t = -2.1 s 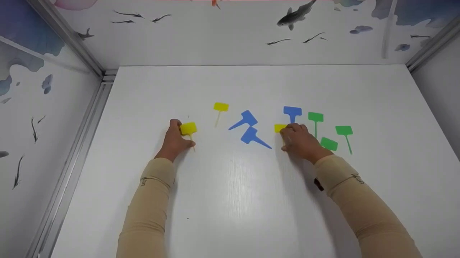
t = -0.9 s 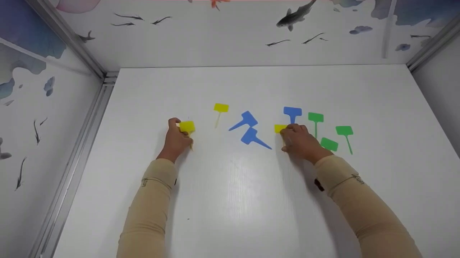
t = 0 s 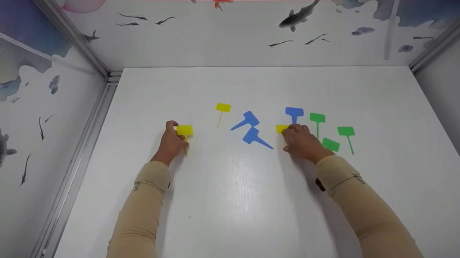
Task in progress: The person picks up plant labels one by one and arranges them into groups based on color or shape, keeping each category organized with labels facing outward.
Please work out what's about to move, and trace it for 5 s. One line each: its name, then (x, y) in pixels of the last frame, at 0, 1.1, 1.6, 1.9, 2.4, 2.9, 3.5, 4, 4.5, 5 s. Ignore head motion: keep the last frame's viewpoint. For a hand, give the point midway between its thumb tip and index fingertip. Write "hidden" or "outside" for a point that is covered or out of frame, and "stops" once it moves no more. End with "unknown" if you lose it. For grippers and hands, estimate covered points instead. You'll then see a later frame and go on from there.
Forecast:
yellow T-shaped plant label: (185, 132) (181, 143) (179, 148) (179, 150) stops
left hand: (187, 135) (182, 146) (181, 151) (181, 153) stops

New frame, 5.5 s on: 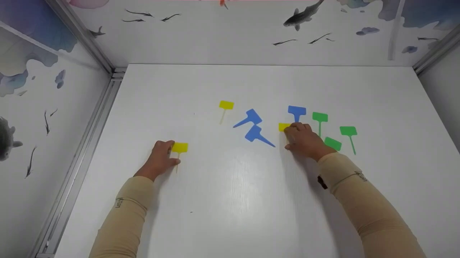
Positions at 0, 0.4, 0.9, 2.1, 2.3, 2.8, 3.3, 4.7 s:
left hand: (181, 151) (181, 150) (181, 145) (200, 130) (204, 128) (211, 123) (217, 115) (225, 110)

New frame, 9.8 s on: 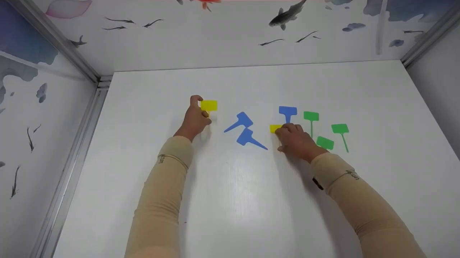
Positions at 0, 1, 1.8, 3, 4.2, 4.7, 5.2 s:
yellow T-shaped plant label: (209, 107) (199, 113) (191, 125) (191, 147) (191, 155) stops
left hand: (211, 111) (201, 117) (192, 129) (192, 150) (192, 158) stops

